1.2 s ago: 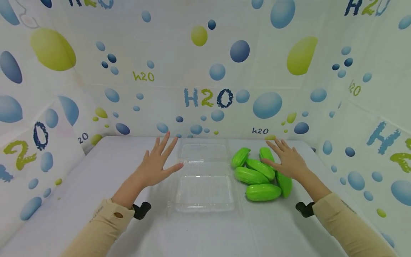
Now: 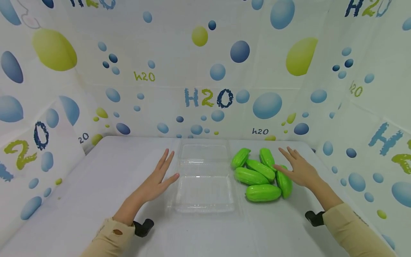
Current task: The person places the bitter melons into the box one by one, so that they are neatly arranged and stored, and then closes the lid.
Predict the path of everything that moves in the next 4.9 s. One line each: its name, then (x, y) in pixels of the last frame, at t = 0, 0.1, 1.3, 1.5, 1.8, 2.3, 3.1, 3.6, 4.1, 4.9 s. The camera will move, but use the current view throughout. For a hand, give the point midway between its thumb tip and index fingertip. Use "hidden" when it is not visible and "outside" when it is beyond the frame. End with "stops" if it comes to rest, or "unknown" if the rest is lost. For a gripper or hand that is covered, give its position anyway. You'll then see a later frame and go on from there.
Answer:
green bitter melon: (284, 182) (284, 182) (284, 182) (284, 182) (284, 182) (284, 182) (283, 181) (283, 180) (283, 177) (281, 172)
left hand: (171, 162) (171, 162) (173, 170) (173, 171) (174, 174) (175, 177) stops

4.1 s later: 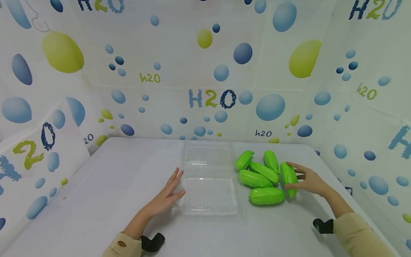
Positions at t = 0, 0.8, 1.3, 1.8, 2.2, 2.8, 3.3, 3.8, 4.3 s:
green bitter melon: (289, 179) (286, 175) (278, 172) (268, 169) (262, 169) (253, 171) (247, 171) (241, 172) (234, 174)
right hand: (282, 174) (279, 169) (270, 166) (260, 164) (254, 164) (246, 166) (239, 166) (234, 167) (226, 169)

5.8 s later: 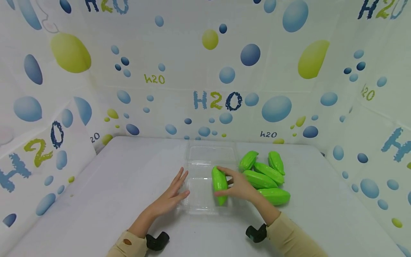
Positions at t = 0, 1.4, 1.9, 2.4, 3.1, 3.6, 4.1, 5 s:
green bitter melon: (220, 185) (209, 191) (201, 192) (196, 190) stops
right hand: (210, 180) (199, 186) (191, 187) (185, 185) (183, 184) (186, 182) (192, 179) (209, 169)

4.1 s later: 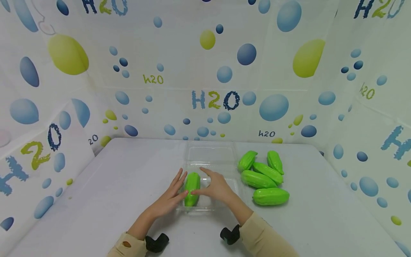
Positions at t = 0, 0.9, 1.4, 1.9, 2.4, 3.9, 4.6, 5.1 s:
right hand: (191, 180) (208, 169) (220, 168) (230, 166) (238, 166) (261, 177) (267, 188) (269, 190)

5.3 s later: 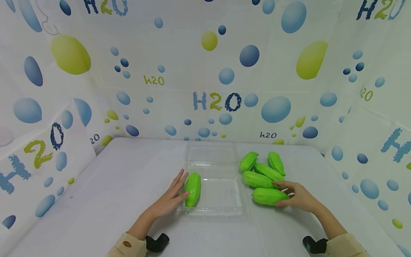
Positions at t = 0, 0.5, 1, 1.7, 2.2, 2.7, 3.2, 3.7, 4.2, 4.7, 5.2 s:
green bitter melon: (270, 197) (269, 195) (269, 194) (267, 188) (266, 185) (263, 180) (255, 178) (245, 177) (234, 173) (227, 172) (221, 173)
right hand: (269, 193) (269, 193) (269, 193) (267, 187) (267, 183) (264, 179) (255, 177) (244, 176) (233, 172) (226, 171) (220, 172)

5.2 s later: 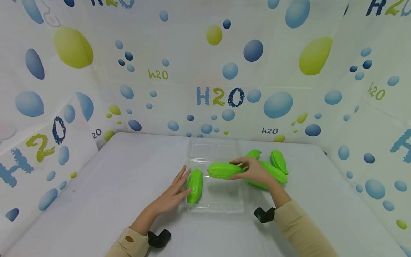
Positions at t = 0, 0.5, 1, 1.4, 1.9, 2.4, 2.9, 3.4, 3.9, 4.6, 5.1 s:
right hand: (225, 170) (221, 172) (219, 172) (218, 175) (218, 176) (220, 175) (219, 173) (222, 169) (228, 164) (240, 164) (252, 166)

